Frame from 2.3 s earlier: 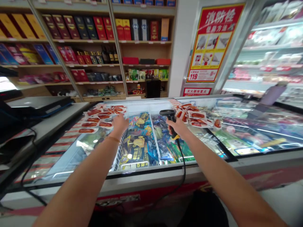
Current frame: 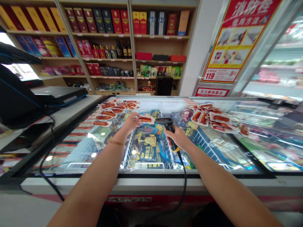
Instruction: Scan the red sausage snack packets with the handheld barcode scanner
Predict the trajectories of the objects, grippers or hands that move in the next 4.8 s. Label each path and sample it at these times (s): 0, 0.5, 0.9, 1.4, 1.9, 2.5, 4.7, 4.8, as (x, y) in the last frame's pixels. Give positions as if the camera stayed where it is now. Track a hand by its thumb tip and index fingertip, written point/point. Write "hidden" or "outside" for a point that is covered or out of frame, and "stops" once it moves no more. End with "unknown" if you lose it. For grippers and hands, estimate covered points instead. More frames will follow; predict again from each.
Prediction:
black and yellow barcode scanner: (168, 125) (168, 125) (167, 125) (163, 126) (165, 125) (250, 119) (173, 121) (173, 121)
red sausage snack packet: (145, 119) (146, 120) (145, 114) (143, 111) (144, 112) (208, 109) hidden hidden
red sausage snack packet: hidden hidden hidden hidden hidden hidden (134, 112) (141, 117)
left hand: (141, 121)/(140, 118) (142, 124)/(142, 118) (141, 121)/(140, 112) (139, 119)/(138, 110) (141, 119)/(139, 110) (202, 114)/(201, 105) (130, 112)/(128, 107) (138, 117)/(138, 114)
right hand: (163, 131)/(167, 131) (163, 131)/(167, 131) (163, 131)/(165, 131) (159, 136)/(162, 135) (161, 133)/(164, 132) (239, 121)/(242, 123) (167, 126)/(170, 125) (167, 126)/(170, 125)

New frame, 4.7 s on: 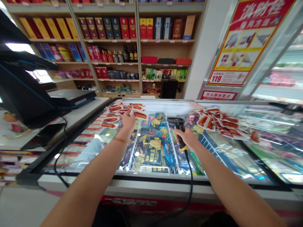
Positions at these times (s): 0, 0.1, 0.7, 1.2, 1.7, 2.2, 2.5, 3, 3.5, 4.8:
black and yellow barcode scanner: (178, 125) (179, 125) (176, 126) (166, 130) (162, 131) (175, 126) (224, 120) (261, 120) (202, 116) (178, 126)
red sausage snack packet: (140, 115) (147, 120) (154, 125) (147, 118) (148, 117) (152, 120) (184, 117) hidden hidden hidden
left hand: (136, 115)/(134, 110) (144, 119)/(144, 116) (150, 126)/(149, 123) (140, 118)/(142, 120) (141, 117)/(142, 119) (148, 118)/(149, 118) (178, 112)/(178, 111) unknown
right hand: (173, 129)/(175, 129) (173, 129)/(176, 129) (171, 131)/(173, 131) (163, 138)/(165, 136) (160, 142)/(163, 140) (172, 132)/(174, 132) (216, 124)/(219, 124) (251, 122)/(255, 124) (196, 119)/(198, 120) (173, 131)/(176, 130)

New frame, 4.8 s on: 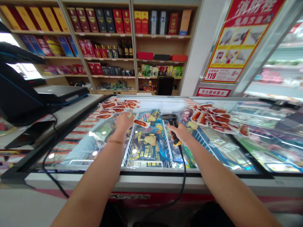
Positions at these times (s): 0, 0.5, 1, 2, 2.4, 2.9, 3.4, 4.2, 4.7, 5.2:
black and yellow barcode scanner: (172, 122) (169, 123) (164, 123) (166, 121) (218, 109) (247, 111) (197, 110) (176, 120) (174, 123) (174, 123)
red sausage snack packet: hidden (142, 123) (146, 117) (148, 115) (185, 105) (207, 104) hidden hidden hidden hidden
red sausage snack packet: (104, 117) (104, 117) (104, 117) (104, 117) (104, 117) (104, 117) (104, 117) (123, 119) (145, 127) (146, 128)
right hand: (167, 126)/(169, 126) (165, 128)/(168, 128) (161, 131)/(164, 130) (163, 128)/(166, 127) (209, 112)/(212, 114) (236, 113)/(240, 115) (190, 113)/(193, 114) (172, 125)/(175, 124) (170, 127)/(172, 127) (170, 128)/(172, 127)

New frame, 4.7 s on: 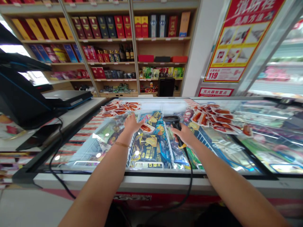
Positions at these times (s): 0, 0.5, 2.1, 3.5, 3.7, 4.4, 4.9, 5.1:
black and yellow barcode scanner: (174, 124) (174, 124) (167, 125) (165, 126) (167, 124) (251, 112) (217, 110) (191, 109)
red sausage snack packet: (146, 128) (147, 129) hidden hidden (153, 115) (185, 110) (206, 107) (214, 106)
left hand: (143, 120)/(137, 115) (146, 127)/(142, 124) unknown
right hand: (170, 128)/(172, 128) (170, 129)/(172, 128) (164, 133)/(167, 132) (162, 136)/(164, 134) (165, 132)/(168, 131) (241, 113)/(243, 115) (209, 111)/(213, 114) (184, 112)/(186, 113)

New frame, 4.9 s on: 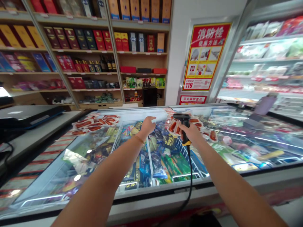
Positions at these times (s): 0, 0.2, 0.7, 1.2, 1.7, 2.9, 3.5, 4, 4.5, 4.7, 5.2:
black and yellow barcode scanner: (184, 122) (162, 123) (149, 134) (149, 135) (148, 135) (136, 142) (134, 143) (143, 136) (205, 129) (225, 126) (212, 126)
red sausage snack packet: (178, 119) (185, 117) (185, 117) (185, 117) (185, 117) (185, 117) (185, 117) (185, 117) hidden hidden hidden
red sausage snack packet: hidden (77, 133) (88, 133) (99, 134) (113, 135) (114, 130) (114, 130) (144, 123) (174, 115) (191, 114) (187, 116)
left hand: (154, 123)/(156, 118) (129, 129)/(130, 122) (87, 134)/(85, 133) (101, 135)/(100, 135) (112, 133)/(112, 135) (117, 137)/(116, 128) (117, 137)/(116, 128) unknown
right hand: (178, 124)/(181, 127) (155, 127)/(158, 127) (145, 139)/(148, 138) (145, 140)/(148, 139) (143, 142)/(147, 140) (132, 151)/(137, 149) (132, 154)/(136, 152) (139, 144)/(142, 142) (197, 133)/(201, 135) (217, 128)/(218, 129) (204, 129)/(207, 131)

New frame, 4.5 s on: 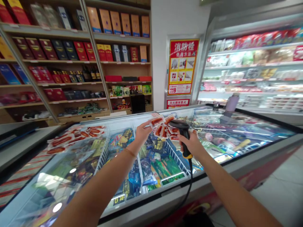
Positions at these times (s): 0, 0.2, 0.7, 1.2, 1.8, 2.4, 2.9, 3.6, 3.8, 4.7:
black and yellow barcode scanner: (183, 130) (199, 125) (189, 126) (139, 131) (134, 140) (134, 141) (131, 144) (116, 154) (114, 157) (118, 151)
red sausage snack packet: (156, 120) (171, 118) (168, 120) hidden hidden hidden hidden hidden hidden hidden
red sausage snack packet: hidden hidden hidden hidden hidden (110, 150) (112, 150) (104, 140) (106, 142) (109, 142)
left hand: (155, 129)/(153, 121) (167, 125)/(170, 117) (162, 125)/(164, 121) (106, 144)/(106, 137) (89, 144)/(94, 143) (101, 145)/(101, 141) (106, 156)/(107, 147) (95, 145)/(99, 142) (97, 145)/(101, 142) (101, 146)/(104, 143)
right hand: (177, 134)/(181, 136) (192, 128)/(194, 129) (182, 130)/(186, 132) (133, 136)/(137, 135) (130, 146)/(134, 145) (129, 147)/(133, 145) (126, 151)/(130, 148) (113, 167)/(119, 163) (112, 171)/(116, 166) (116, 163)/(120, 160)

